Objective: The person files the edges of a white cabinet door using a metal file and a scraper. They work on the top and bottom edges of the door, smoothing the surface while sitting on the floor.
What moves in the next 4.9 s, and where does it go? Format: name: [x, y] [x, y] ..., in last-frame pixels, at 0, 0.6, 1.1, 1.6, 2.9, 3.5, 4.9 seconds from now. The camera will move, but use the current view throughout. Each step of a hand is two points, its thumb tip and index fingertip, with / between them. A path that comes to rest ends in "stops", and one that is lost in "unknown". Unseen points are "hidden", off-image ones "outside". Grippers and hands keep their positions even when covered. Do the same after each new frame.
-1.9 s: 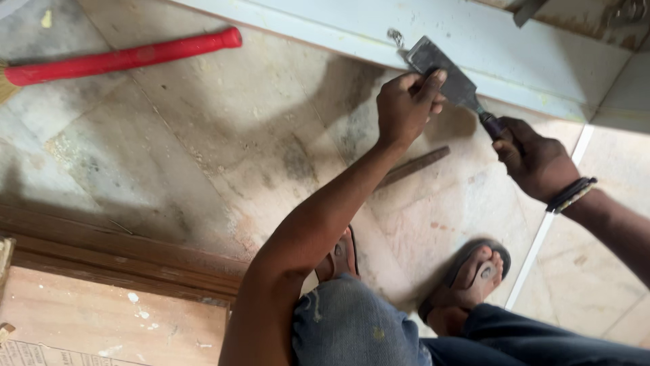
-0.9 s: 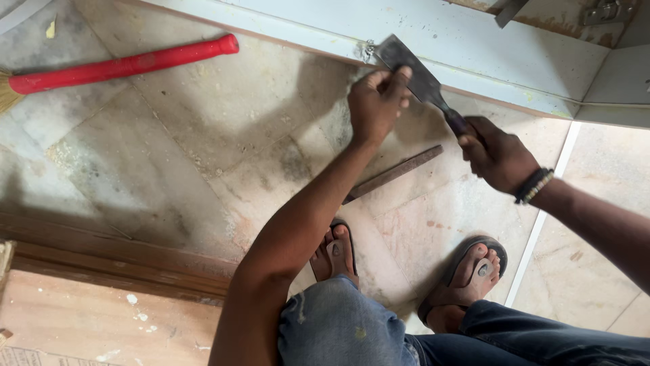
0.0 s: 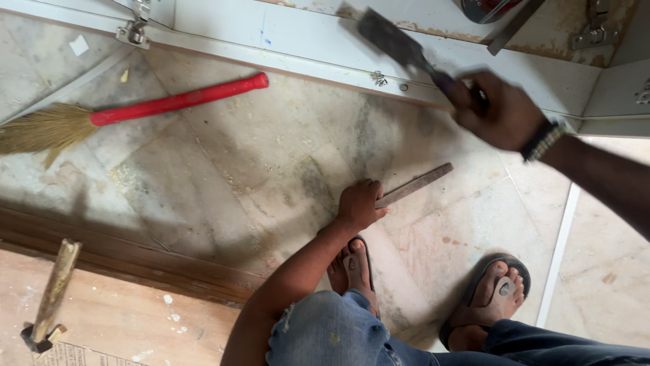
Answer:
wide chisel scraper with dark handle: [425, 65] [415, 4] hidden hidden hidden hidden hidden
metal file with yellow and black handle: [396, 194] [377, 189] [400, 131] [366, 77] [384, 104] [365, 109] [351, 74]
left hand: [388, 212]/[377, 198] [372, 200]/[363, 194] [375, 189]/[364, 175] [336, 135]/[319, 149] [352, 160]/[337, 166] [334, 158]/[321, 161] [339, 117]/[321, 127]
right hand: [455, 117]/[463, 83] [413, 42]/[416, 38] [431, 76]/[442, 83] [412, 49]/[429, 24] [425, 88]/[438, 67] [405, 107]/[419, 76] [395, 52]/[416, 47]

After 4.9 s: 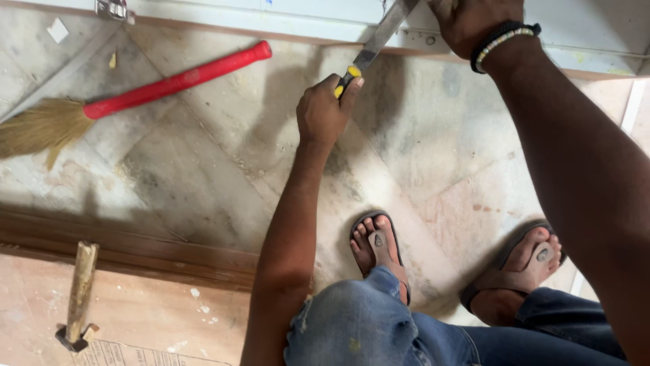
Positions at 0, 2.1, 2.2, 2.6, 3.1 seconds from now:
metal file with yellow and black handle: [384, 30] [325, 34] [326, 39] [307, 51] [299, 44]
left hand: [360, 87]/[340, 100] [308, 92]/[293, 110] [309, 93]/[295, 112] [294, 102]/[282, 114] [281, 113]/[270, 124]
right hand: [426, 0]/outside [359, 16]/outside unknown

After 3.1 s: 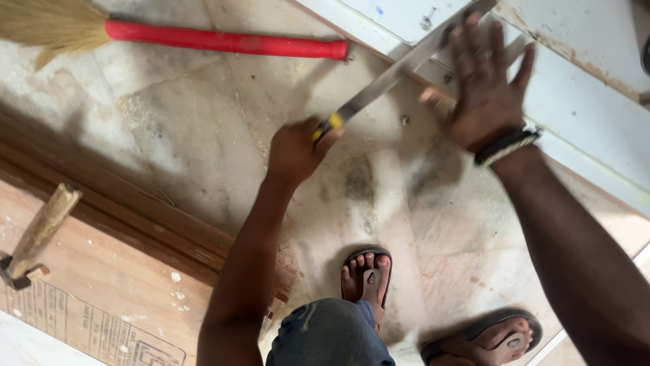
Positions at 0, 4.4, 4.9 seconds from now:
metal file with yellow and black handle: [398, 71] [274, 15] outside
left hand: [344, 130]/[323, 132] [253, 59]/[243, 84] [249, 35]/[242, 65]
right hand: [425, 91]/[461, 27] [330, 4]/outside unknown

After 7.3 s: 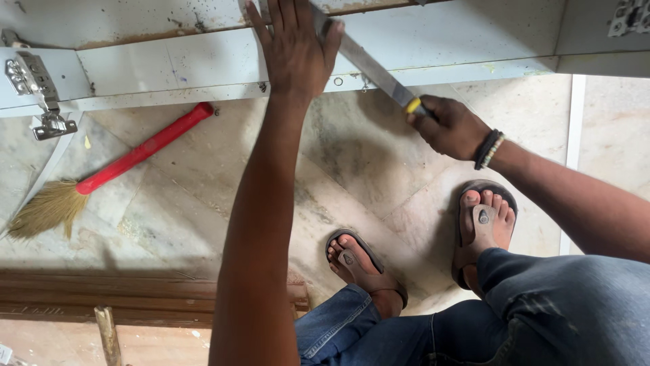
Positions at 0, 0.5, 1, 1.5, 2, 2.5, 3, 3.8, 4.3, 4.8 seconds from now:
metal file with yellow and black handle: [371, 68] [450, 82] [460, 80] [467, 75] [481, 61] [492, 60] [514, 72] [528, 90] [537, 90] [539, 91]
left hand: [342, 26]/outside [426, 49]/[364, 4] [445, 90]/[402, 30] [447, 85]/[399, 20] [459, 74]/[412, 8] [477, 67]/outside [506, 69]/outside [521, 75]/[488, 14] [520, 63]/[503, 7] [521, 76]/[512, 13]
right hand: [413, 120]/[416, 127] [488, 132]/[490, 143] [512, 139]/[511, 105] [508, 134]/[511, 108] [521, 122]/[523, 96] [535, 120]/[537, 91] [541, 134]/[547, 104] [546, 149]/[556, 122] [551, 153]/[563, 126] [556, 152]/[566, 131]

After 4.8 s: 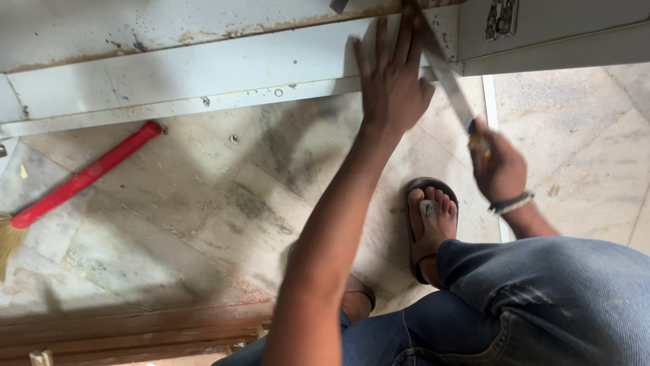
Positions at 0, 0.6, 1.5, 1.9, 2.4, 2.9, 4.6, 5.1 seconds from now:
metal file with yellow and black handle: [450, 85] [448, 85] [422, 81] [427, 79] [427, 78] [409, 80] [341, 69] [333, 73]
left hand: [433, 73]/[417, 19] [431, 65]/[418, 10] [457, 111]/[448, 66] [416, 126]/[396, 79] [422, 148]/[422, 152] [385, 147]/[371, 157] [312, 119]/[301, 141] [304, 117]/[292, 136]
right hand: [473, 139]/[478, 120] [462, 138]/[471, 113] [451, 150]/[448, 121] [449, 146]/[449, 118] [411, 174]/[419, 133] [378, 127]/[388, 54] unknown

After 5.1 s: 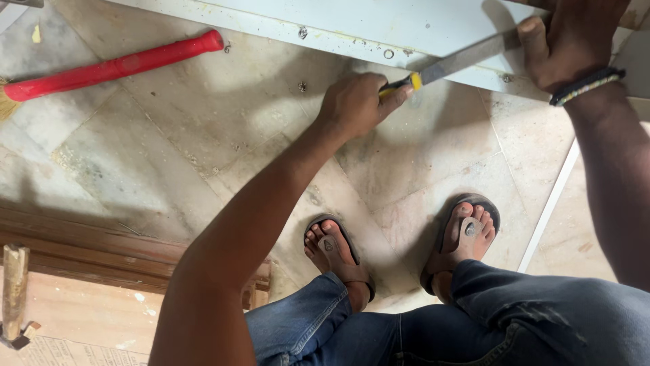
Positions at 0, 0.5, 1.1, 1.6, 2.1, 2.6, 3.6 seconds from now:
metal file with yellow and black handle: [465, 58] [455, 38] [434, 64] [413, 83] [317, 70] [263, 49] outside
left hand: [409, 95]/[378, 110] [397, 75]/[365, 89] [378, 96]/[345, 113] [350, 117]/[327, 123] [281, 123]/[274, 140] [234, 112]/[236, 129] unknown

